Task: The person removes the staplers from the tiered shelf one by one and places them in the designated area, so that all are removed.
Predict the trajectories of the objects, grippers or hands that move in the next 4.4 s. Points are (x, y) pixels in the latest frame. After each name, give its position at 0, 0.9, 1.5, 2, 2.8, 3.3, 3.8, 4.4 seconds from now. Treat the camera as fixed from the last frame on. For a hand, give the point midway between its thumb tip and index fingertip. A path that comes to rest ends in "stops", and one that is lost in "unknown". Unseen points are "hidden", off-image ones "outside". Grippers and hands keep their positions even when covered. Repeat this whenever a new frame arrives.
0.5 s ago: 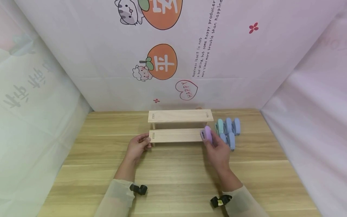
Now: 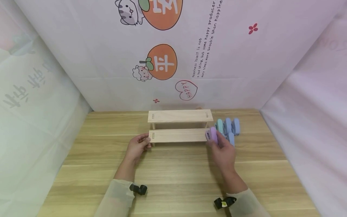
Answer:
purple mini stapler: (213, 134) (220, 135) (225, 135) (231, 136) (238, 138) (241, 138) stops
right hand: (217, 136) (226, 136) (231, 137) (234, 137) (242, 138) (246, 139) stops

